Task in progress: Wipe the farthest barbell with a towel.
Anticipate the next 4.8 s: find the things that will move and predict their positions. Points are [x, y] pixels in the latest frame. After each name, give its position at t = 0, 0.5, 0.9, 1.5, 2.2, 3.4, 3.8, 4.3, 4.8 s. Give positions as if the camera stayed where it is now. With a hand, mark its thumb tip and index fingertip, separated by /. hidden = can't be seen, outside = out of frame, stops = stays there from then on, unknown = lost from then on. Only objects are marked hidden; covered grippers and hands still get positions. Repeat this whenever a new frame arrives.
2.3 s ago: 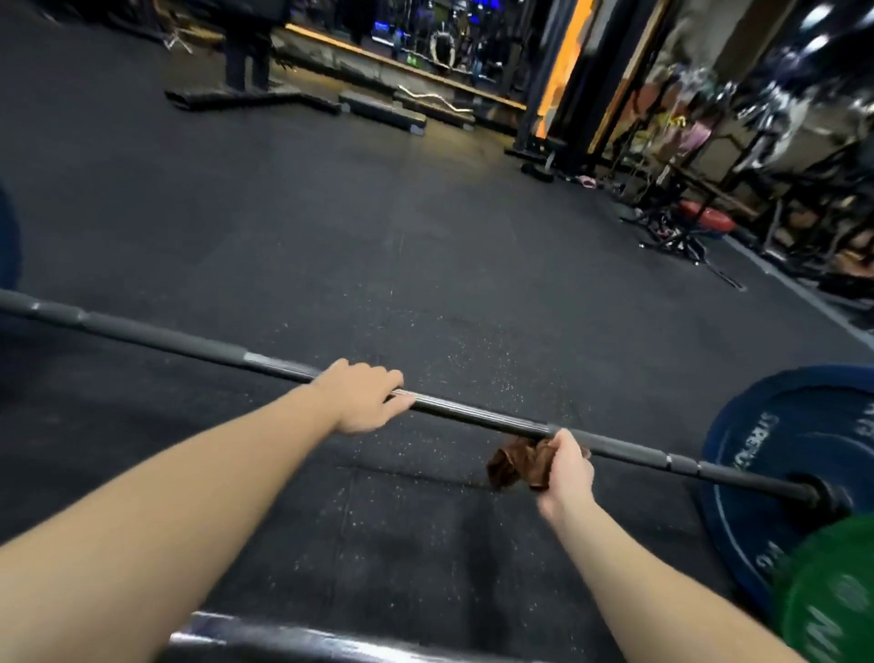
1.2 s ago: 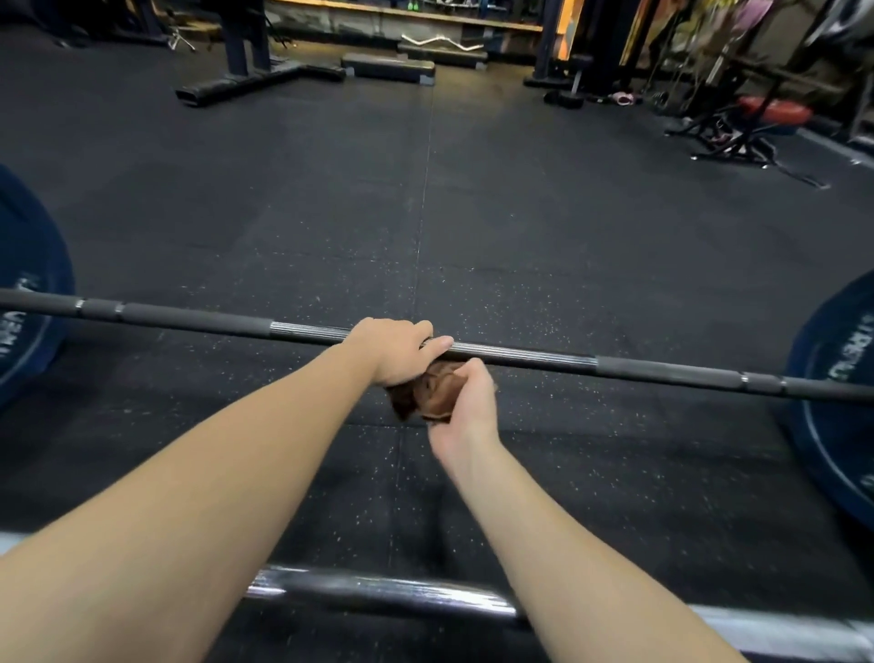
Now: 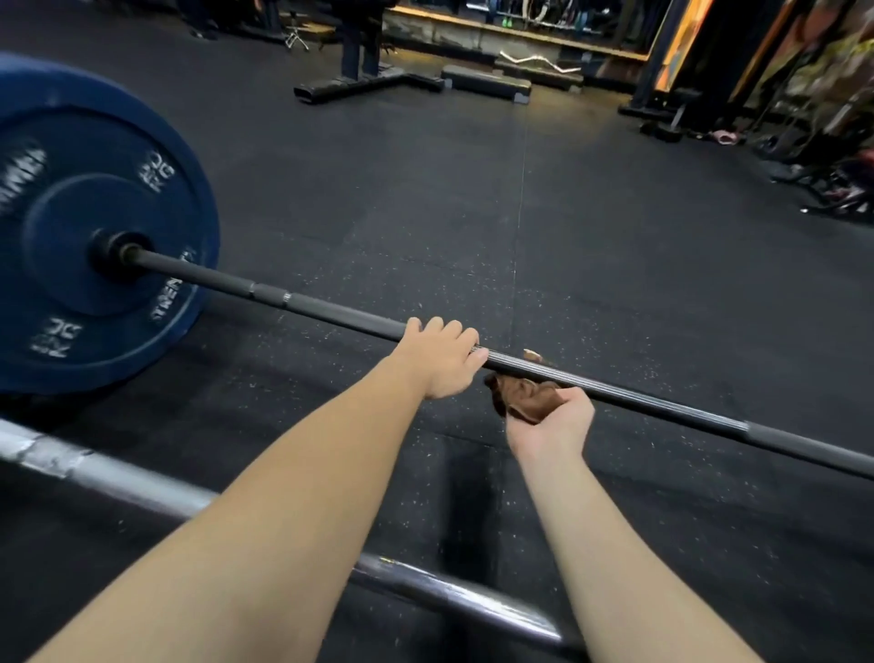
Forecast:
brown towel: [524, 392] [522, 393] [489, 388] [488, 393] [494, 389] [414, 354] [486, 378] [374, 347] [416, 361]
left hand: [479, 347]/[465, 347] [481, 348]/[466, 347] [481, 349]/[466, 346] [483, 348]/[465, 347] [438, 358]/[426, 379] [440, 330]/[415, 338] [509, 347]/[484, 358] [388, 313]/[379, 333] [426, 341]/[418, 345]
right hand: [540, 391]/[528, 355] [537, 384]/[533, 371] [500, 366]/[501, 359] [489, 360]/[493, 362] [519, 358]/[510, 356] [527, 356]/[535, 375] [522, 359]/[535, 373] [520, 358]/[537, 384] [522, 359]/[538, 384]

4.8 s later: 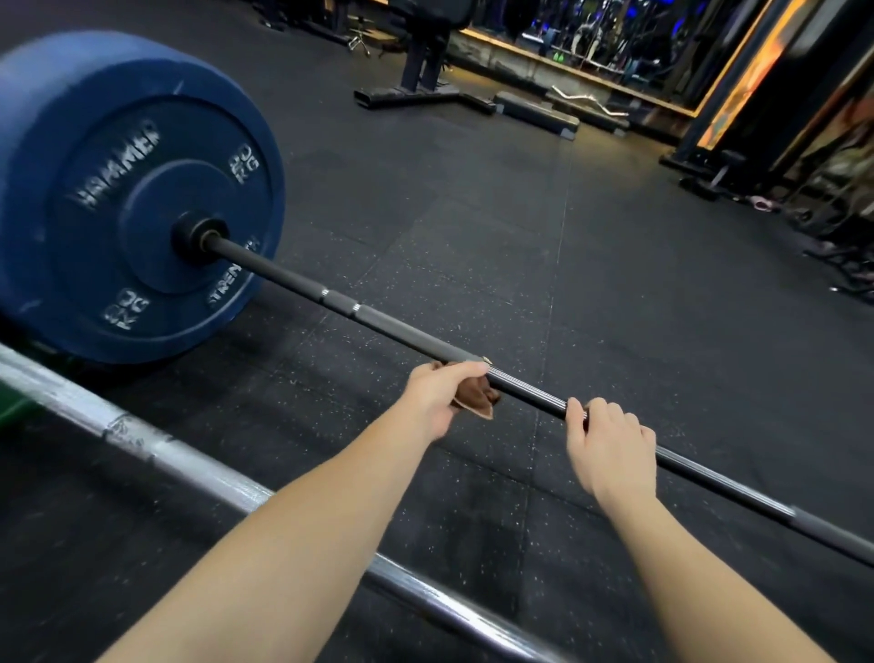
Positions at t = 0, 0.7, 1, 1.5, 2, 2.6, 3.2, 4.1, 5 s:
brown towel: [472, 391] [466, 385] [424, 367] [447, 372] [312, 313] [339, 320] [309, 305] [215, 260] [270, 282]
left hand: [488, 374]/[475, 375] [481, 361]/[468, 367] [432, 339]/[417, 349] [468, 348]/[448, 355] [329, 293]/[306, 301] [348, 304]/[333, 308] [306, 299]/[301, 294] [265, 260]/[216, 243] [312, 275]/[276, 266]
right hand: [577, 407]/[588, 433] [580, 407]/[588, 438] [512, 356]/[515, 374] [478, 363]/[504, 386] [491, 359]/[507, 390] [492, 364]/[508, 396] [492, 364]/[510, 395] [491, 366]/[506, 389] [491, 364]/[508, 388]

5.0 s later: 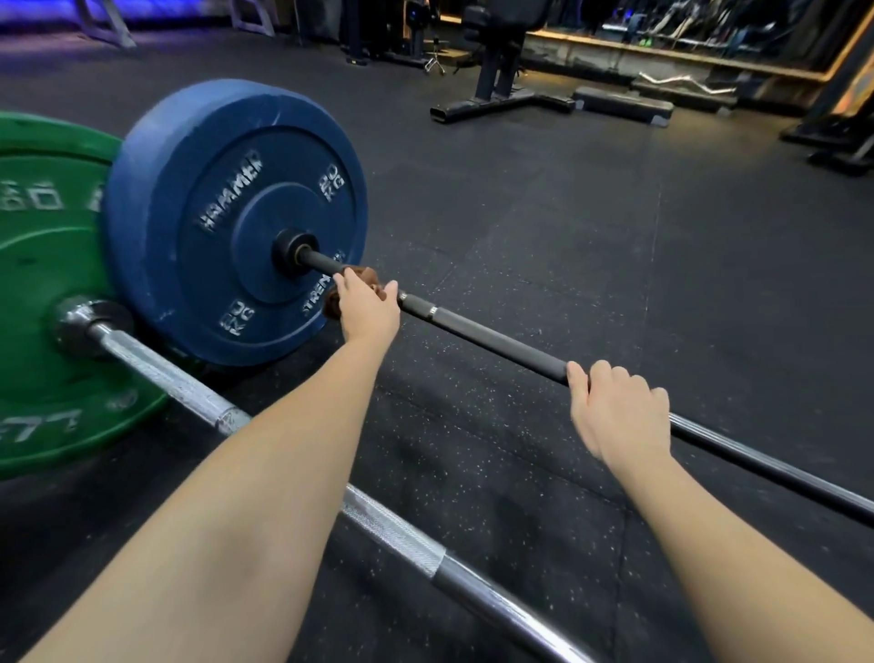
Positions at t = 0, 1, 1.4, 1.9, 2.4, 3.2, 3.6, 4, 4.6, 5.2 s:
brown towel: [355, 288] [393, 305] [472, 352] [409, 317] [480, 353] [614, 416] [471, 354] [708, 445] [711, 468] [856, 547]
left hand: [392, 280]/[360, 274] [411, 288]/[388, 291] [513, 332]/[454, 327] [432, 298]/[403, 307] [508, 332]/[450, 326] [685, 429]/[612, 386] [512, 330]/[485, 337] [758, 460]/[703, 423] [775, 402]/[685, 433] [665, 462]/[672, 410]
right hand: [578, 368]/[599, 395] [580, 369]/[599, 402] [579, 374]/[599, 401] [582, 368]/[601, 392] [580, 371]/[596, 387] [718, 451]/[721, 452] [716, 443]/[707, 434] [731, 455]/[710, 427] [679, 492]/[683, 434] [855, 552]/outside

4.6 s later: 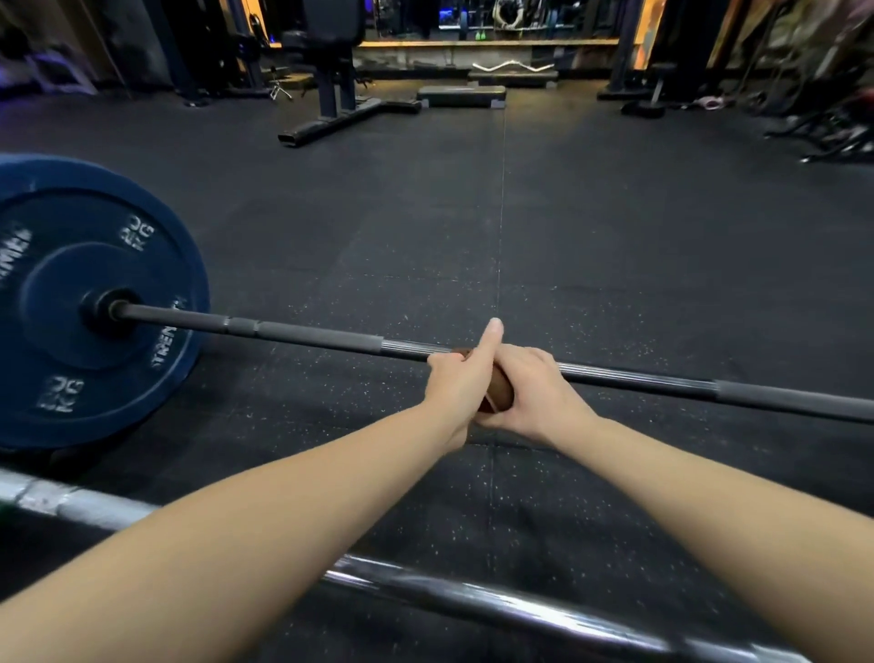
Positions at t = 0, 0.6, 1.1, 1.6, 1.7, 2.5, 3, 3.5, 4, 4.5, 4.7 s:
brown towel: [492, 384] [612, 407] [609, 396] [637, 395] [586, 390] [708, 390] [755, 402] [753, 406] [803, 408] [729, 391] [798, 411]
left hand: [506, 316]/[480, 363] [479, 393]/[479, 349] [474, 383]/[473, 351] [479, 388]/[473, 347] [481, 389]/[472, 348] [516, 384]/[471, 357] [510, 388]/[469, 356] [510, 391]/[471, 356] [516, 391]/[469, 358] [646, 416]/[607, 371] [634, 415]/[604, 374]
right hand: [469, 412]/[469, 364] [612, 412]/[629, 377] [619, 399]/[639, 373] [629, 394]/[643, 361] [587, 394]/[598, 362] [705, 378]/[733, 339] [781, 396]/[775, 374] [704, 427]/[712, 387] [780, 432]/[791, 395] [692, 415]/[695, 373] [782, 435]/[780, 393]

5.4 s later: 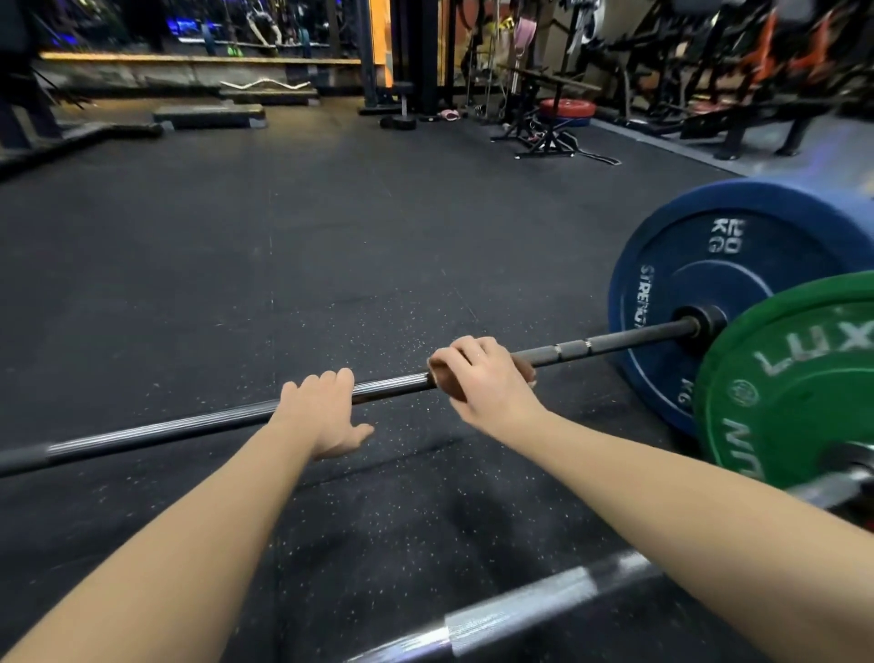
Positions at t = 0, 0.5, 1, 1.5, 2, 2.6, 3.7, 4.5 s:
brown towel: [471, 372] [585, 354] [511, 362] [621, 348] [571, 358] [667, 339] [573, 333] [503, 343]
left hand: [374, 419]/[344, 390] [372, 415]/[342, 387] [368, 416]/[343, 391] [370, 405]/[342, 392] [368, 406]/[342, 394] [356, 426]/[335, 406] [366, 430]/[339, 389] [370, 428]/[348, 378]
right hand: [454, 399]/[440, 362] [583, 375]/[583, 340] [496, 383]/[492, 349] [614, 359]/[623, 327] [563, 369]/[567, 334] [658, 333]/[675, 308] [555, 332]/[568, 312] [491, 352]/[500, 330]

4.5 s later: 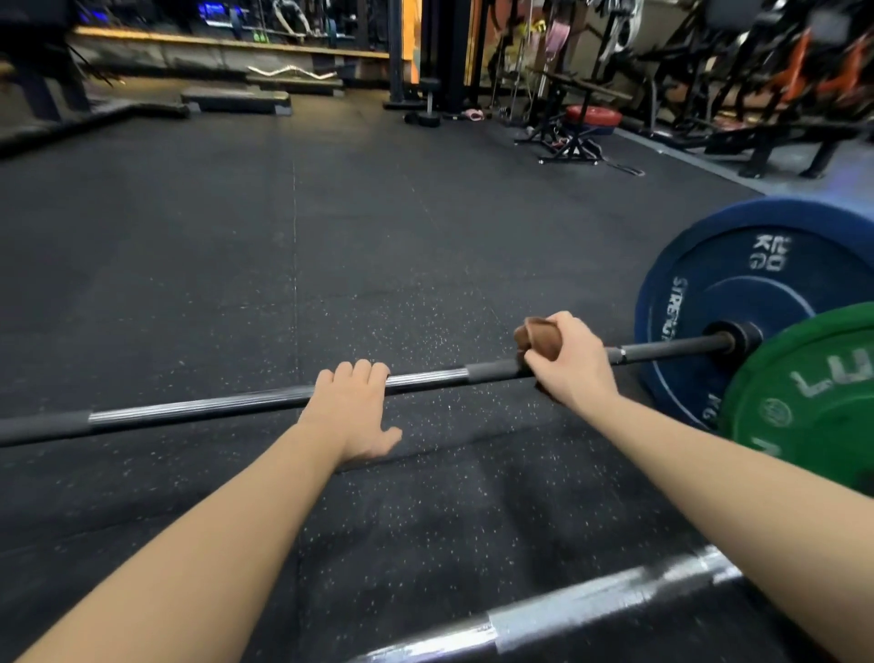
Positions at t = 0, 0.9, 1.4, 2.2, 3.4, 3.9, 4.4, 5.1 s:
brown towel: [542, 346] [454, 361] [468, 355] [504, 351] [343, 381] [284, 389] [321, 405] [269, 395]
left hand: [405, 421]/[384, 369] [397, 420]/[377, 373] [398, 422]/[375, 379] [398, 425]/[375, 379] [259, 417]/[237, 397] [292, 443]/[252, 328] [301, 424]/[322, 380] [303, 386]/[285, 365]
right hand: [529, 354]/[539, 332] [444, 366]/[453, 342] [453, 355]/[470, 334] [490, 350]/[508, 331] [339, 373]/[355, 346] [267, 396]/[286, 359] [381, 378]/[382, 382] [402, 385]/[387, 382]

